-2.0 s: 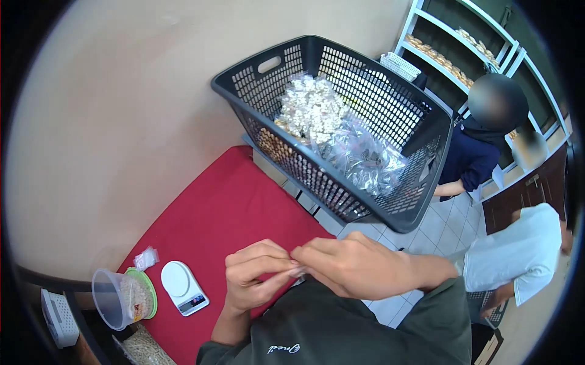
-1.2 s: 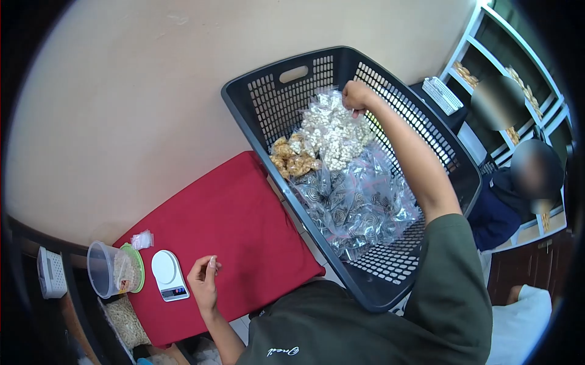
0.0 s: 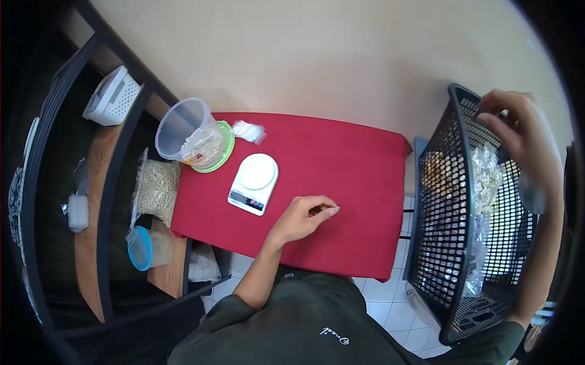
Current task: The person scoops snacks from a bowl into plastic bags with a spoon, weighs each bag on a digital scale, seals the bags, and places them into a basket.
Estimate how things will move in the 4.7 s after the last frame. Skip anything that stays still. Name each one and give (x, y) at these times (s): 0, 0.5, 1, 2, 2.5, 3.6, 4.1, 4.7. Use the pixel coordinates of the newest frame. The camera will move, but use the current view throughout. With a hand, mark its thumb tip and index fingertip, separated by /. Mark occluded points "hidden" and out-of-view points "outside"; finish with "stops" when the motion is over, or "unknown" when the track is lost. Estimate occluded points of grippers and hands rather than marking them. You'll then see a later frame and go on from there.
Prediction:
small clear plastic snack bag: hidden hidden hidden (240, 130) (220, 179) (202, 188) (175, 190) (164, 181)
left hand: (334, 211)/(334, 209) (202, 195)/(207, 195) (182, 198)/(187, 197) (193, 191)/(202, 192) (215, 172)/(224, 173) (203, 206)/(203, 196) (181, 200)/(187, 187) (168, 182)/(172, 172)
right hand: (488, 117)/(489, 104) (250, 132)/(254, 128) (256, 136)/(259, 128) (245, 131)/(246, 131) (231, 182)/(231, 183) (202, 186)/(202, 184) (179, 194)/(172, 190) (198, 135)/(199, 133)

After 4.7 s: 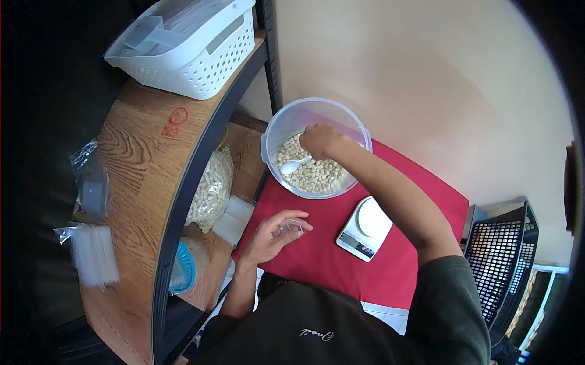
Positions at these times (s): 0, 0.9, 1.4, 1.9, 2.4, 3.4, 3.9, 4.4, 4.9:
small clear plastic snack bag: (290, 229) (274, 209) (273, 207) (258, 194) (282, 157) (296, 150) (277, 154) (271, 150) (279, 134)
white plastic spoon: (297, 163) (315, 155) (314, 157) (305, 157) (334, 130) (346, 114) (311, 141) (307, 151) (335, 135)
left hand: (301, 234)/(305, 217) (282, 219)/(279, 193) (281, 215)/(281, 193) (272, 205)/(263, 173) (299, 161)/(289, 137) (314, 146)/(306, 131) (259, 134)/(276, 133) (264, 144)/(276, 121) (288, 139)/(286, 113)
right hand: (318, 152)/(314, 148) (321, 146)/(325, 144) (325, 148)/(325, 146) (325, 152)/(326, 151) (357, 126)/(361, 128) (376, 110)/(375, 112) (319, 136)/(320, 132) (324, 145)/(325, 141) (359, 133)/(358, 130)

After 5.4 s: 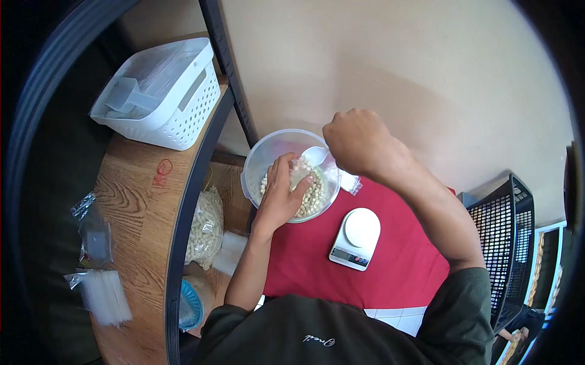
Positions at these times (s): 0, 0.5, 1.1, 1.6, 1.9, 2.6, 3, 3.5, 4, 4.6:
small clear plastic snack bag: (297, 174) (276, 172) (316, 236) (379, 232) (363, 223) (359, 223) (359, 223) (359, 223) (364, 227) (364, 224)
white plastic spoon: (319, 154) (315, 167) (287, 179) (287, 179) (287, 179) (287, 179) (287, 179) (287, 179) (287, 179) (290, 184)
left hand: (310, 179)/(296, 157) (280, 172)/(284, 152) (312, 221)/(325, 187) (315, 252)/(324, 245) (320, 262)/(324, 256) (281, 252)/(278, 248) (273, 254)/(264, 245) (271, 254)/(264, 246) (366, 238)/(372, 216) (364, 233)/(364, 216)
right hand: (344, 146)/(344, 147) (333, 159)/(333, 157) (329, 236)/(328, 226) (389, 229)/(388, 230) (373, 224)/(374, 223) (413, 246)/(414, 244) (432, 272)/(441, 273) (444, 279)/(449, 279) (432, 229)/(435, 223) (297, 184)/(288, 183)

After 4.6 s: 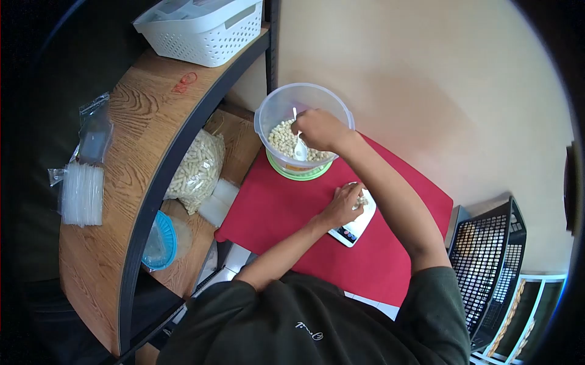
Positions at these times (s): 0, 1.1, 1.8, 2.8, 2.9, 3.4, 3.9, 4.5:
small clear plastic snack bag: (361, 200) (264, 189) (302, 130) (303, 145) (306, 153) (373, 180) (367, 200) (371, 202)
white plastic spoon: (299, 141) (297, 149) (334, 111) hidden hidden (318, 153) stops
left hand: (360, 205)/(364, 187) (276, 192)/(269, 162) (317, 134)/(305, 108) (316, 151)/(304, 124) (324, 156)/(312, 128) (348, 197)/(342, 161) (300, 210)/(301, 195) (278, 207)/(277, 198)
right hand: (308, 134)/(299, 132) (311, 137)/(311, 135) (363, 96)/(358, 96) (331, 128)/(330, 122) (332, 150)/(334, 142) (397, 183)/(396, 180) (381, 207)/(383, 200) (388, 231)/(390, 227)

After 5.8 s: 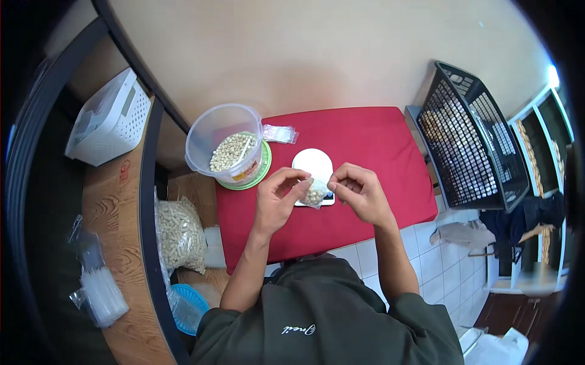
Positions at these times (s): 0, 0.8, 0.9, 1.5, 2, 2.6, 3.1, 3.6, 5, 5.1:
small clear plastic snack bag: (314, 193) (351, 224) (362, 221) (498, 190) (477, 105) hidden hidden hidden hidden hidden
left hand: (306, 184)/(305, 172) (351, 215)/(354, 212) (361, 209)/(362, 207) (461, 182)/(464, 174) (412, 185)/(409, 180) (406, 185)/(402, 181) (379, 188)/(377, 184) (258, 216)/(258, 211) (251, 229)/(251, 226) (251, 229)/(252, 226)
right hand: (332, 186)/(333, 186) (366, 222)/(368, 218) (386, 222)/(388, 219) (512, 189)/(512, 180) (488, 99)/(487, 101) (475, 88)/(474, 84) (464, 83)/(469, 81) (280, 129)/(281, 125) (271, 134)/(274, 128) (267, 138)/(269, 130)

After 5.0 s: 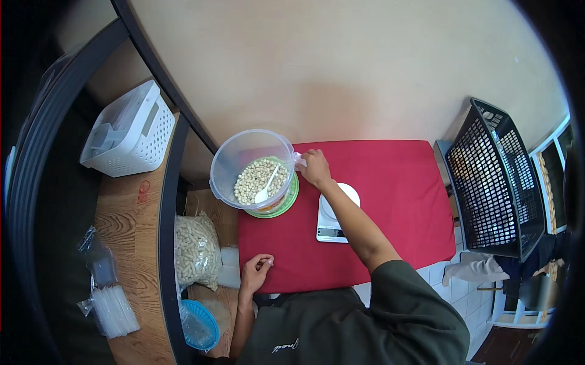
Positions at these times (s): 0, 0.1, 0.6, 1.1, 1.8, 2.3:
small clear plastic snack bag: hidden hidden hidden (321, 154) (296, 249) (284, 255)
left hand: (271, 260)/(272, 256) (271, 260)/(272, 257) (270, 259)/(271, 255) (284, 249)/(284, 244) (293, 232)/(294, 228) (284, 243)/(283, 236)
right hand: (301, 164)/(304, 157) (296, 168)/(299, 159) (301, 164)/(300, 160) (326, 153)/(323, 156) (306, 240)/(302, 235) (293, 244)/(291, 236)

